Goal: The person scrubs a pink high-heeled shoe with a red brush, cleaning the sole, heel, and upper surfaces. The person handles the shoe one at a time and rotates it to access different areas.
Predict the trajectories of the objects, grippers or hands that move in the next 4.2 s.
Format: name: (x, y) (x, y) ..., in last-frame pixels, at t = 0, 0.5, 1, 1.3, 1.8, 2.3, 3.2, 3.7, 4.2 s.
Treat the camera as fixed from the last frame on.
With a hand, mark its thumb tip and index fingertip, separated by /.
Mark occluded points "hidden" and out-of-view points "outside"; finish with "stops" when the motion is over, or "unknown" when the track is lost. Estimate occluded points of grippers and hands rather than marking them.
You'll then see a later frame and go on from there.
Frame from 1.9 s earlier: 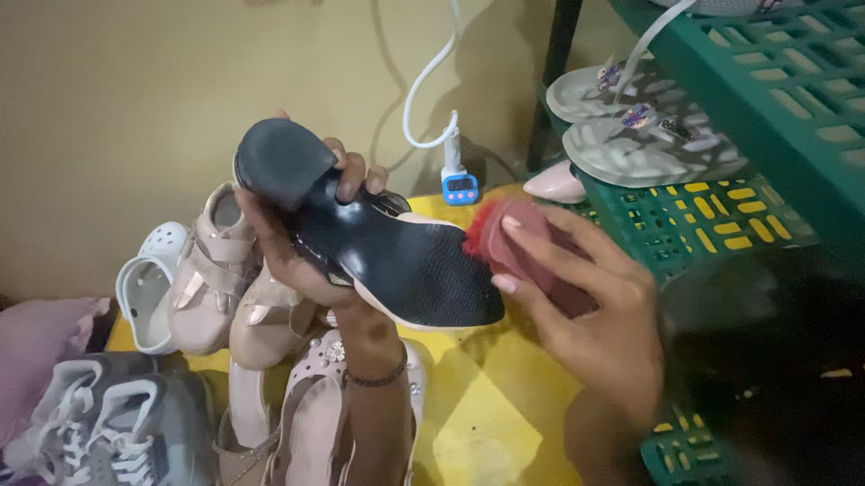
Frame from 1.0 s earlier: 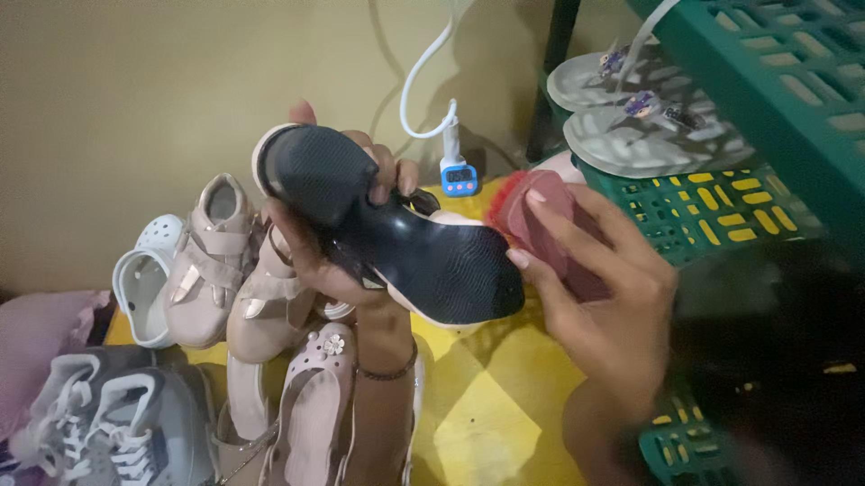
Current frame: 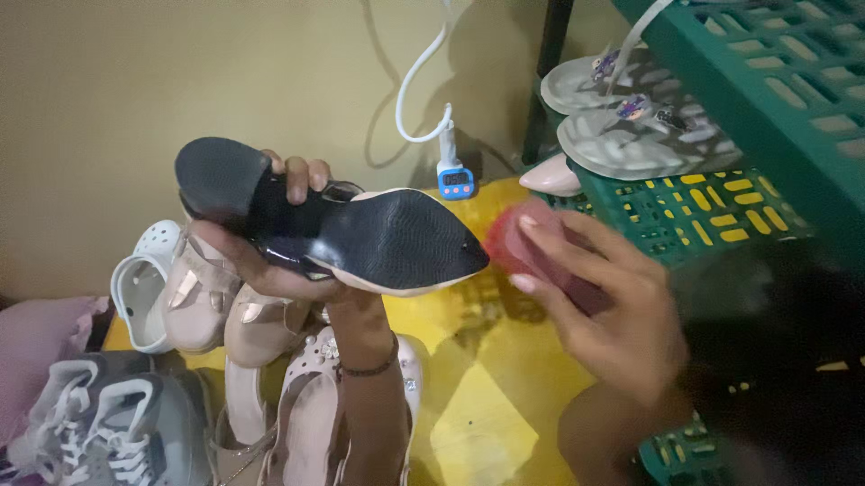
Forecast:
pink high-heeled shoe with black sole: (327, 229) (323, 230) (326, 231) (329, 231) (331, 231) (323, 238) (337, 239) (341, 236) (372, 223)
red scrub brush: (538, 254) (531, 246) (518, 235) (514, 223) (510, 216) (510, 239) (517, 245) (513, 230) (470, 234)
left hand: (193, 239)/(261, 170) (188, 251)/(206, 161) (191, 245)/(250, 177) (193, 241)/(259, 176) (196, 241)/(264, 178) (193, 246)/(206, 154) (209, 239)/(235, 143) (214, 231)/(239, 153) (288, 210)/(295, 136)
right hand: (524, 284)/(533, 228) (508, 276)/(512, 223) (494, 260)/(503, 206) (487, 253)/(507, 192) (490, 238)/(506, 182) (488, 261)/(504, 196) (494, 275)/(510, 212) (491, 250)/(505, 194) (463, 255)/(476, 188)

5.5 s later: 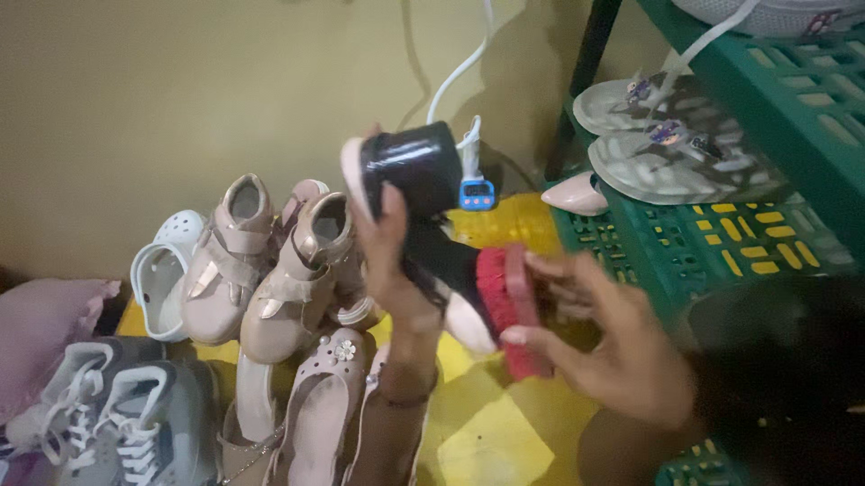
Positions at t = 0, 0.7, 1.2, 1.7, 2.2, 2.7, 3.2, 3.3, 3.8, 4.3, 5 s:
pink high-heeled shoe with black sole: (427, 243) (488, 225) (461, 244) (447, 211) (477, 246) (474, 251) (421, 226) (409, 230) (376, 241) (417, 237) (442, 245)
red scrub brush: (512, 308) (512, 287) (502, 296) (483, 269) (577, 210) (577, 221) (507, 279) (516, 281) (475, 265) (466, 276) (510, 268)
left hand: (393, 194)/(375, 137) (494, 202)/(470, 146) (430, 214)/(446, 146) (438, 180)/(439, 131) (508, 242)/(501, 205) (508, 244)/(492, 199) (373, 176)/(399, 142) (330, 183)/(387, 154) (256, 197)/(331, 172) (377, 183)/(396, 154) (400, 200)/(398, 168)
right hand: (513, 341)/(531, 266) (510, 308)/(534, 243) (510, 313)/(525, 240) (482, 299)/(498, 231) (577, 217)/(627, 152) (580, 232)/(631, 182) (508, 306)/(517, 239) (517, 310)/(526, 243) (478, 302)/(490, 239) (475, 309)/(482, 243) (514, 291)/(524, 223)

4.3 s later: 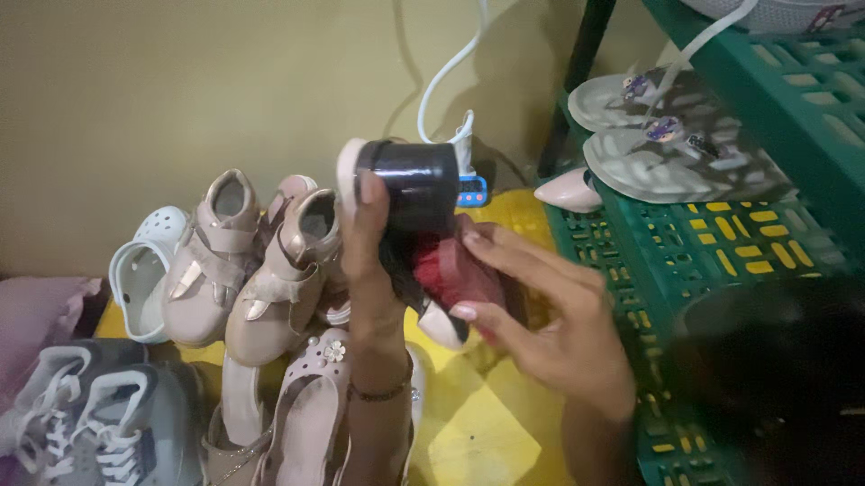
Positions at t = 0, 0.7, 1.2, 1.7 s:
pink high-heeled shoe with black sole: (408, 234) (435, 242) (408, 228) (461, 223)
red scrub brush: (459, 275) (505, 266) (477, 265) (508, 261)
left hand: (366, 177)/(386, 145) (390, 194)/(388, 160) (330, 194)/(391, 149) (425, 193)/(443, 140)
right hand: (469, 309)/(477, 241) (509, 290)/(520, 220) (486, 306)/(498, 235) (510, 273)/(530, 207)

